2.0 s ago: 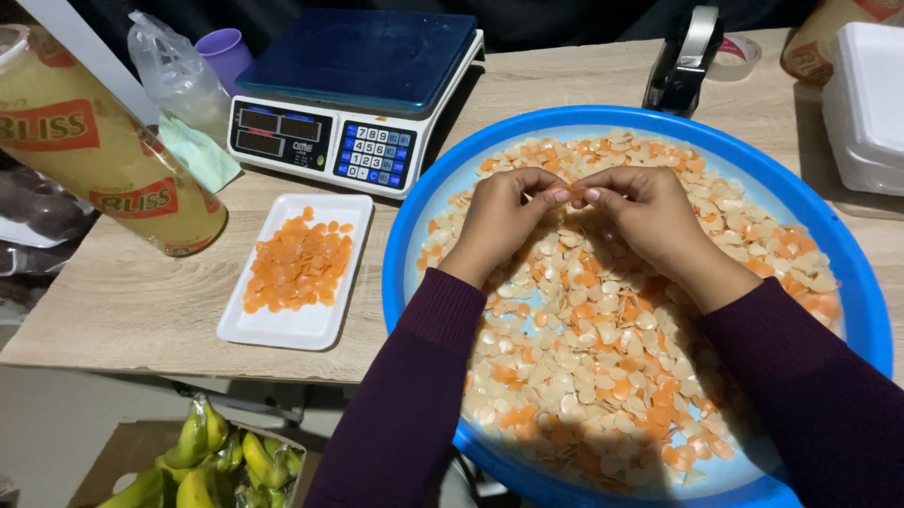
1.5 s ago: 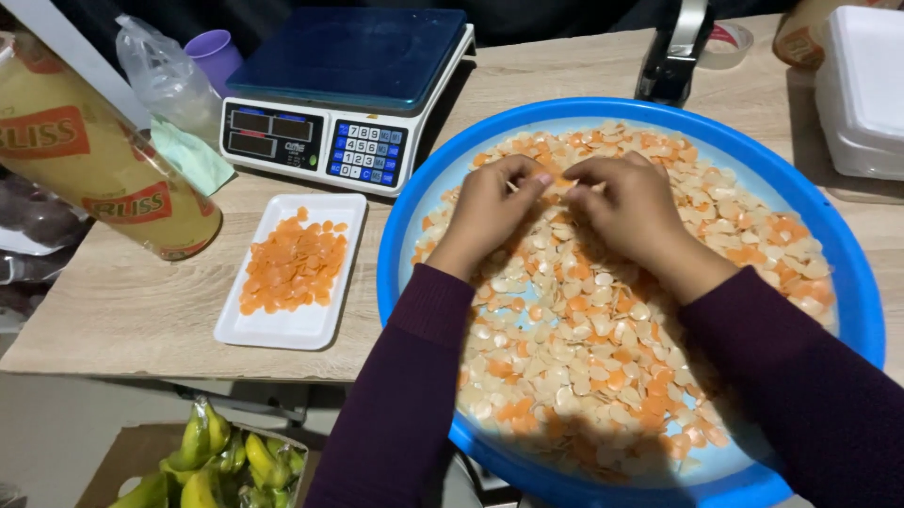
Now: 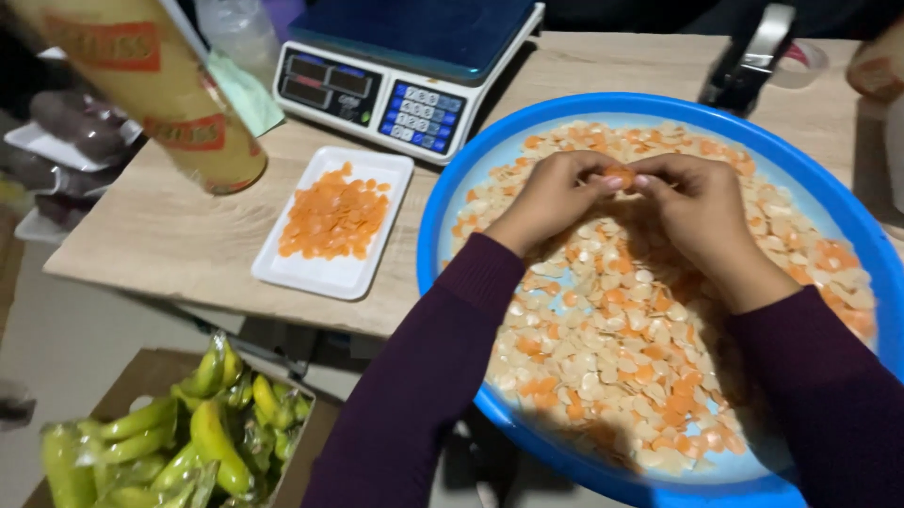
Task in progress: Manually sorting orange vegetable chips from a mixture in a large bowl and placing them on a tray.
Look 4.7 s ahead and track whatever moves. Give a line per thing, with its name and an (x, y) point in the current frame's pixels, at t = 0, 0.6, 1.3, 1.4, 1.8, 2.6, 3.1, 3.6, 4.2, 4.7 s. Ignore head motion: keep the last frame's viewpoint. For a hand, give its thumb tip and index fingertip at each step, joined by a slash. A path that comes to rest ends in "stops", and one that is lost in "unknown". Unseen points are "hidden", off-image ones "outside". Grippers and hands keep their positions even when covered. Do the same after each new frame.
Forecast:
small stack of orange chips: (620, 176) (506, 135) hidden hidden hidden hidden hidden hidden hidden hidden
left hand: (626, 179)/(632, 179) (522, 141)/(517, 145) (442, 99)/(429, 90) (510, 97)/(516, 96) (628, 182)/(624, 170) (580, 184)/(596, 169) (611, 219)/(615, 205) (615, 202)/(618, 196) (634, 197)/(632, 186) (627, 191)/(626, 191)
right hand: (634, 176)/(624, 172) (675, 149)/(671, 141) (731, 167)/(727, 165) (711, 186)/(712, 189) (687, 169)/(674, 158) (658, 193)/(659, 192) (647, 199)/(646, 199) (650, 222)/(645, 207) (639, 195)/(635, 169) (636, 204)/(638, 199)

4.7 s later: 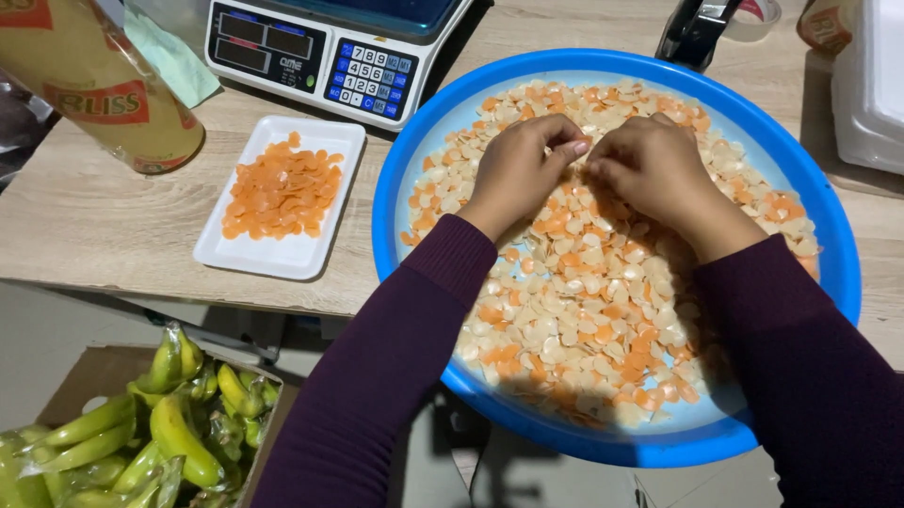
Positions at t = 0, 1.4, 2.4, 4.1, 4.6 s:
small stack of orange chips: (583, 143) (570, 124) (589, 141) hidden hidden
left hand: (586, 150)/(585, 150) (569, 130)/(567, 131) (581, 144)/(583, 144) (445, 58)/(440, 61) (549, 116)/(548, 123)
right hand: (597, 164)/(598, 159) (568, 219)/(573, 212) (607, 151)/(602, 151) (619, 131)/(617, 120) (600, 192)/(610, 182)

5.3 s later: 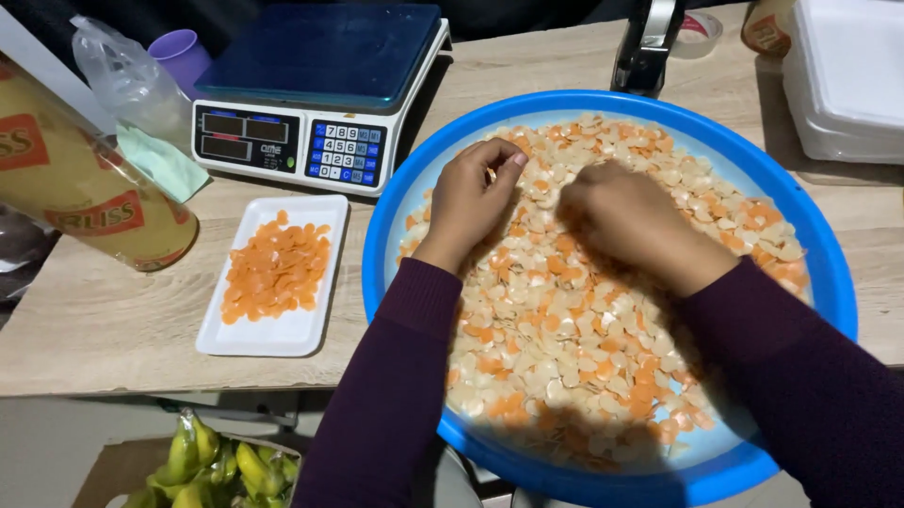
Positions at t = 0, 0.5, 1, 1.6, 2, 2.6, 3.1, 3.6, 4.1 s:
left hand: (520, 156)/(522, 162) (516, 156)/(520, 158) (512, 155)/(516, 159) (514, 158)/(518, 161) (554, 195)/(555, 175) (558, 186)/(557, 153) (561, 184)/(558, 171) (568, 189)/(565, 180) (548, 176)/(549, 169)
right hand: (575, 227)/(562, 212) (607, 177)/(604, 167) (589, 183)/(577, 172) (524, 233)/(520, 227) (560, 186)/(556, 176) (562, 179)/(556, 169) (564, 172)/(564, 165) (573, 176)/(567, 164) (571, 179)/(572, 171)

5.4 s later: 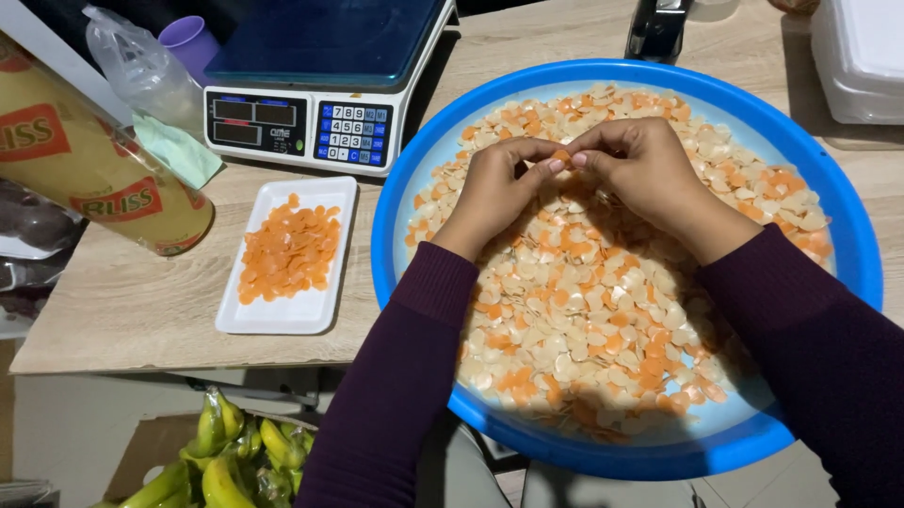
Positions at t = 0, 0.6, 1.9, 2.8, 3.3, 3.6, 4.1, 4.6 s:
small stack of orange chips: (562, 158) (546, 147) (559, 164) (552, 163) (557, 167) (557, 170) (546, 160) (551, 162)
left hand: (565, 162)/(566, 146) (548, 150)/(551, 148) (559, 163)/(563, 159) (553, 164)/(555, 162) (558, 170)/(562, 164) (561, 172)/(565, 166) (547, 161)/(549, 161) (551, 161)/(553, 160)
right hand: (571, 157)/(563, 150) (577, 191)/(575, 179) (572, 168)/(567, 159) (574, 193)/(583, 189) (576, 170)/(570, 165) (573, 172)/(565, 163) (567, 218)/(572, 210) (575, 176)/(579, 172)

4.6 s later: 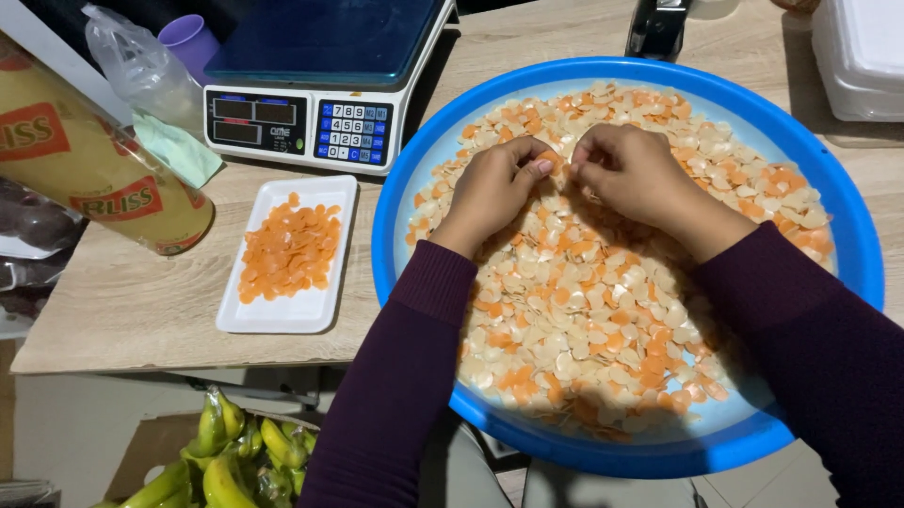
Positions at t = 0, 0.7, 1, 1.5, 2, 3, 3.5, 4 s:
left hand: (550, 160)/(553, 159) (560, 159)/(565, 158) (547, 147)/(550, 145) (311, 182)/(301, 186) (387, 127)/(365, 101) (511, 198)/(511, 195) (523, 180)/(527, 175) (562, 153)/(564, 136)
right hand: (575, 175)/(578, 171) (574, 162)/(573, 153) (588, 142)/(587, 129) (627, 144)/(637, 132) (573, 185)/(566, 152) (587, 176)/(574, 167) (568, 184)/(566, 176) (579, 150)/(571, 149)

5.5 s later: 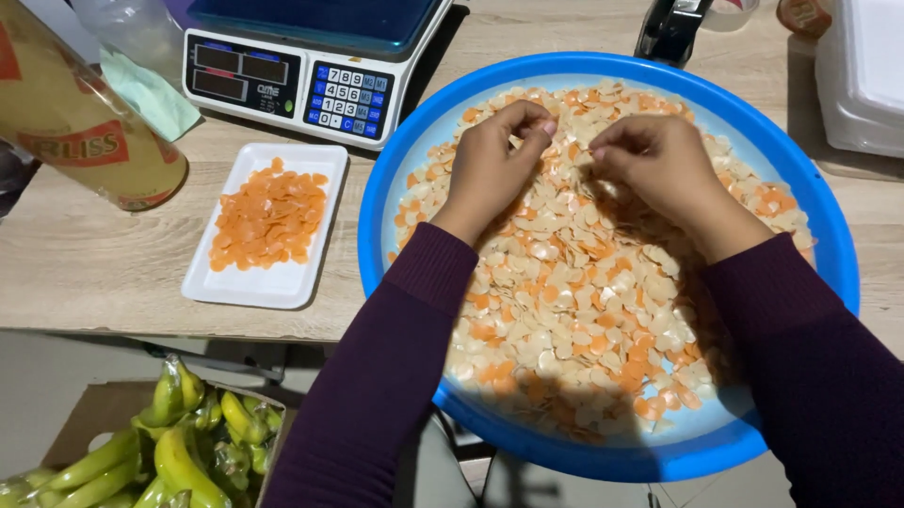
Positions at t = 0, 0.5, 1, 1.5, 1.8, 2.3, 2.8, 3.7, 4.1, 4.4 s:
small stack of orange chips: (547, 124) (526, 104) (527, 106) (562, 139) (554, 138) (498, 86) (510, 95) (553, 145) (526, 119) (525, 118)
round orange chip: hidden hidden hidden hidden hidden hidden (534, 174) (556, 145) hidden hidden
left hand: (552, 128)/(554, 121) (525, 106)/(529, 112) (529, 109)/(533, 114) (557, 136)/(558, 144) (553, 138)/(556, 137) (502, 95)/(500, 84) (514, 103)/(517, 96) (553, 153)/(562, 147) (529, 124)/(533, 122) (528, 125)/(532, 120)
right hand: (596, 155)/(590, 144) (539, 196)/(529, 182) (527, 208)/(534, 204) (568, 140)/(572, 141) (563, 144)/(568, 138) (498, 221)/(506, 204) (535, 173)/(534, 173) (562, 147)/(565, 139) (538, 212)/(526, 205) (540, 208)/(541, 207)

